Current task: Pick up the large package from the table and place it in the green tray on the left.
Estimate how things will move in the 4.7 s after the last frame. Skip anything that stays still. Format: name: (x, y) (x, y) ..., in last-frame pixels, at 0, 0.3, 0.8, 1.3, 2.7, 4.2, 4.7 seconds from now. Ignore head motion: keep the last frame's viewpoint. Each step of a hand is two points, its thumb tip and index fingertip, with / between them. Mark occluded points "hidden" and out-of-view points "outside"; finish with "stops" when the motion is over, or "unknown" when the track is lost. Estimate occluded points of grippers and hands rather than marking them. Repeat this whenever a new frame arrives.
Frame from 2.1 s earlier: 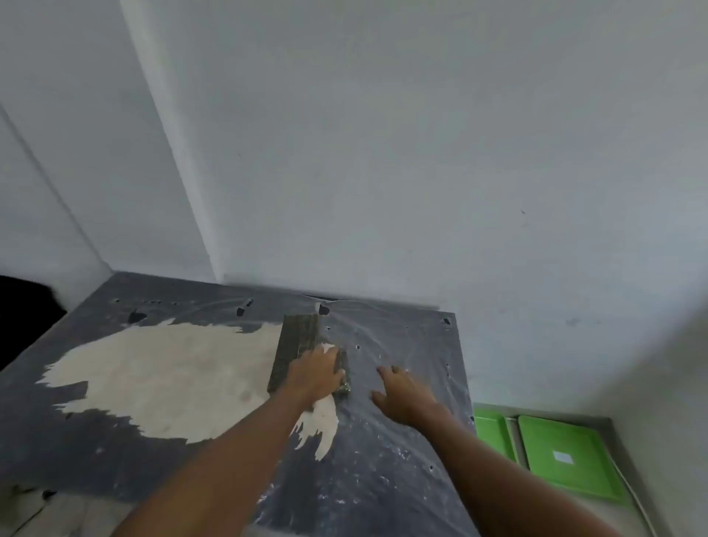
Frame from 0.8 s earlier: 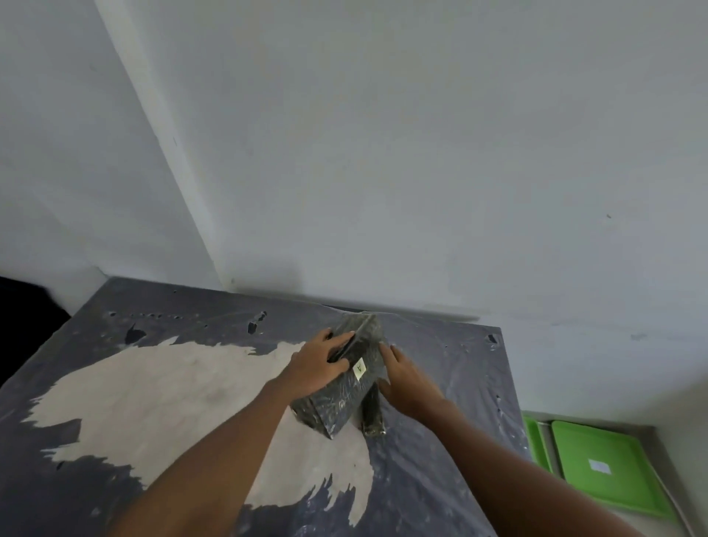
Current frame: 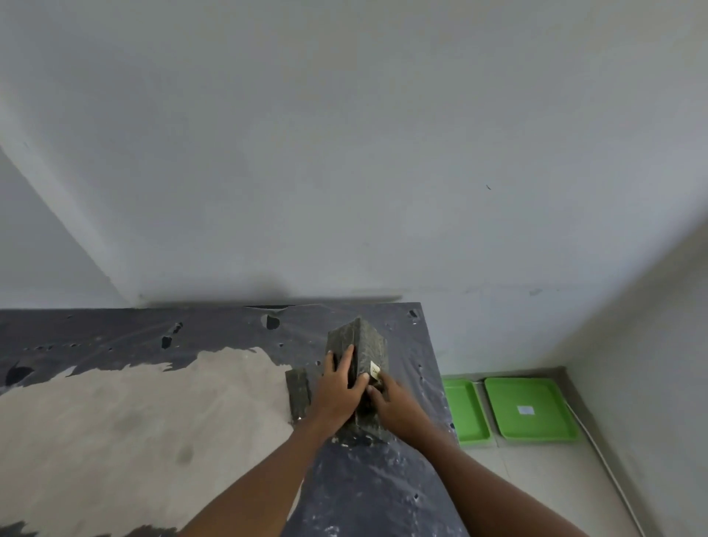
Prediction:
large black wrapped package labeled A: (357, 374) (368, 391) (378, 403) (372, 415) (419, 418) (515, 396) (468, 399)
left hand: (366, 373)/(351, 346) (375, 386)/(359, 366) (351, 418)/(359, 352) (360, 450)/(371, 382) (390, 463)/(390, 381) (504, 423)/(490, 375) (456, 421)/(449, 384)
right hand: (367, 385)/(374, 372) (368, 410)/(390, 384) (402, 439)/(386, 384) (408, 455)/(385, 402) (463, 467)/(471, 378) (547, 422)/(551, 376) (490, 428)/(495, 392)

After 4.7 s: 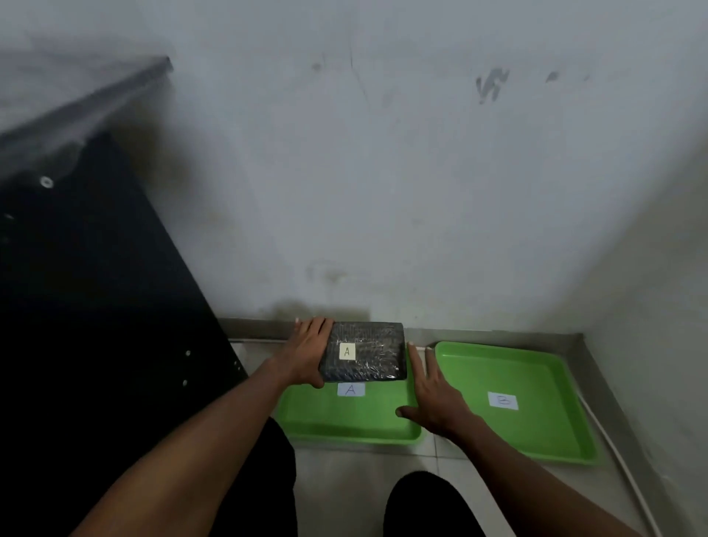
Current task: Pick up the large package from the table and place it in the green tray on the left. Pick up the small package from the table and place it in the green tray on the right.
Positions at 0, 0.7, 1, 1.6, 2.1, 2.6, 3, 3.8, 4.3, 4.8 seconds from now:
large black wrapped package labeled A: (360, 351) (351, 352) (345, 352) (342, 349) (325, 339) stops
left hand: (327, 390)/(331, 320) (322, 378)/(326, 324) (314, 376)/(321, 323) (318, 361)/(320, 321) (332, 292)/(340, 235) unknown
right hand: (394, 412)/(415, 342) (382, 399)/(397, 346) (380, 407)/(393, 353) (370, 386)/(382, 339) (396, 300)/(425, 233) unknown

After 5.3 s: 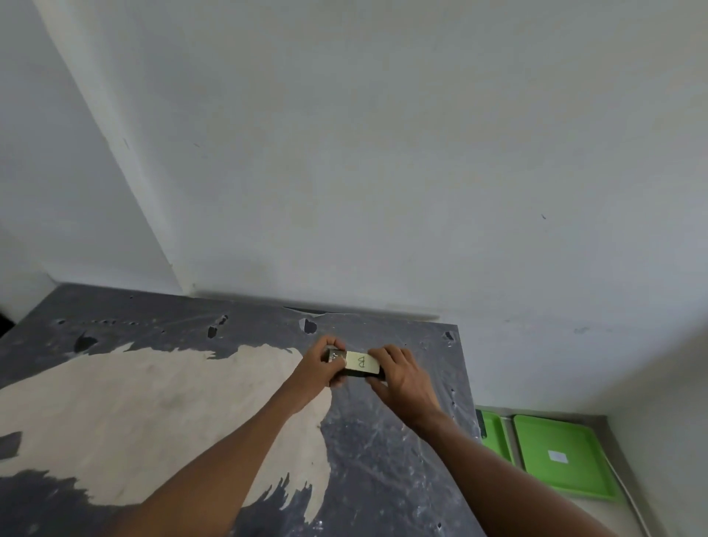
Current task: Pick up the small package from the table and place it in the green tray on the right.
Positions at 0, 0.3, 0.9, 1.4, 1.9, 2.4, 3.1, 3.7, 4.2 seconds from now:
small black wrapped package labeled B: (356, 363) (374, 351) (416, 385) (489, 441) (614, 532) outside (669, 463) (570, 468) (555, 454)
left hand: (344, 361)/(345, 353) (374, 352)/(353, 334) (422, 375)/(409, 358) (493, 447)/(484, 430) outside/(609, 526) outside (643, 474)/(638, 458) (544, 477)/(543, 466) (529, 463)/(528, 454)
right hand: (367, 379)/(370, 357) (367, 375)/(387, 361) (429, 403)/(431, 372) (510, 471)/(505, 435) outside/(643, 535) outside (696, 488)/(689, 463) (582, 481)/(580, 467) (566, 466)/(563, 453)

